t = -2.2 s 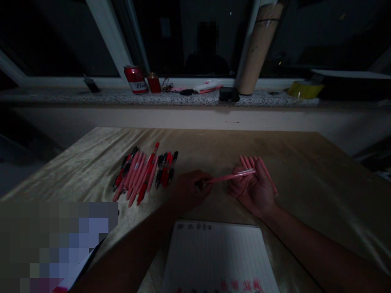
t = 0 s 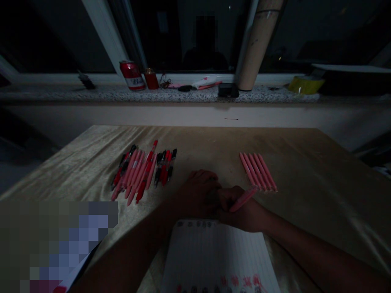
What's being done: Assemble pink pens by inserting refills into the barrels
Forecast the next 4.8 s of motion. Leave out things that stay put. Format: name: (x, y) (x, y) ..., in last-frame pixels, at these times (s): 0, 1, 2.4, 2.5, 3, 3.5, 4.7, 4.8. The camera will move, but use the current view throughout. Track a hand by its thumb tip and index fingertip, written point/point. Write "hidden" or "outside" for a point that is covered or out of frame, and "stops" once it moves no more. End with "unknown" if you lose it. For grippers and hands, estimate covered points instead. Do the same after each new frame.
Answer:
pink pen: (238, 204) (238, 204) (241, 189) (242, 185) (243, 181) (230, 177) (253, 177) (261, 170)
left hand: (220, 210)/(222, 191) (220, 209)/(222, 191) (216, 193)/(217, 194) (215, 191)/(217, 194) (219, 192)/(219, 189) (212, 181)/(212, 180) (210, 178)/(211, 164) (210, 178)/(211, 165)
right hand: (220, 216)/(230, 214) (219, 218)/(229, 215) (217, 196)/(228, 197) (218, 189)/(230, 191) (224, 178)/(224, 184) (250, 168)/(225, 178) (245, 166)/(246, 170) (252, 161)/(255, 166)

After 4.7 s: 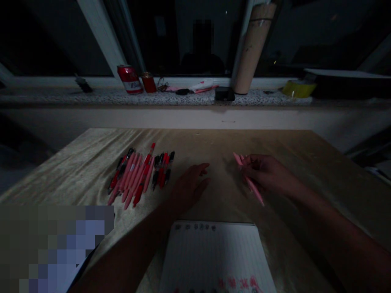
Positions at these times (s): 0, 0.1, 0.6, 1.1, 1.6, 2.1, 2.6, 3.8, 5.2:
pink pen: (249, 179) (257, 172) (270, 173) stops
pink pen: (148, 175) (148, 175) (148, 175) (148, 175) (148, 175) (148, 175) (148, 175) hidden (220, 177)
left hand: (207, 180)/(208, 166) (207, 180)/(208, 168) (207, 181)/(208, 171) (206, 181)/(208, 171) (206, 180)/(207, 170) (205, 181)/(207, 172) (205, 182)/(208, 176) (155, 159)/(147, 166) (218, 184)/(214, 187)
right hand: (241, 168)/(243, 172) (249, 163)/(251, 168) (261, 162)/(265, 170) (263, 165)/(268, 173) (263, 164)/(266, 172) (263, 165)/(265, 170) (262, 164)/(265, 166) (222, 187)/(226, 189) (239, 160)/(226, 168)

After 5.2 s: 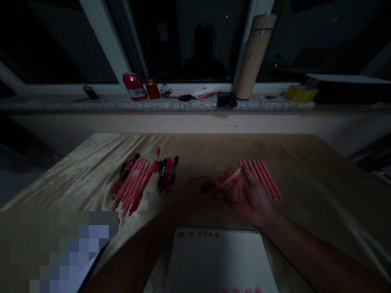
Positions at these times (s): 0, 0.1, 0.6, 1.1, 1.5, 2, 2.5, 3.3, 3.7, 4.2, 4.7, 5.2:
pink pen: (224, 184) (225, 187) (233, 187) (239, 180) (240, 179) (241, 179) (239, 180) (243, 198) (238, 200) stops
lined notebook with scribbles: (219, 271) (219, 271) (219, 271) (220, 271) (214, 248) stops
left hand: (222, 190)/(218, 193) (220, 186)/(218, 194) (218, 203)/(213, 206) outside/(272, 272) (238, 268)/(243, 232) (209, 177)/(200, 187) (218, 191)/(217, 192) (214, 194)/(211, 194) stops
right hand: (242, 167)/(230, 175) (245, 166)/(238, 179) (255, 163)/(252, 183) (266, 159)/(258, 179) (263, 159)/(260, 178) (267, 158)/(259, 177) (265, 157)/(258, 178) (220, 204)/(230, 209) stops

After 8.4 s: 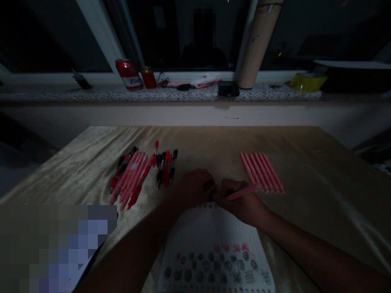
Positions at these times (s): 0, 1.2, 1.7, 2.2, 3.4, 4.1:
pink pen: (239, 194) (245, 181) (232, 172) (230, 172) (221, 172) (221, 178)
left hand: (214, 188)/(211, 188) (220, 195)/(215, 191) (216, 183)/(213, 184) (213, 178)/(209, 184) (206, 170)/(203, 181) (207, 173)/(203, 182)
right hand: (217, 198)/(227, 203) (218, 184)/(226, 187) (262, 154)/(236, 169) (255, 156)/(246, 168) (238, 166)/(236, 172) (223, 182)/(220, 182)

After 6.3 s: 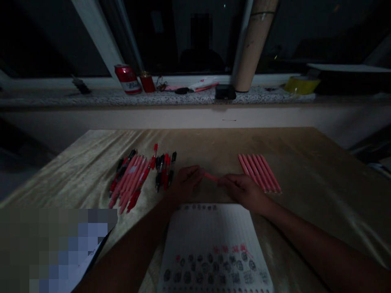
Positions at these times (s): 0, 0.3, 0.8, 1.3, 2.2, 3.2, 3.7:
right hand: (220, 182)/(221, 193) (222, 182)/(221, 194) (223, 185)/(218, 182) (225, 185)/(220, 179) stops

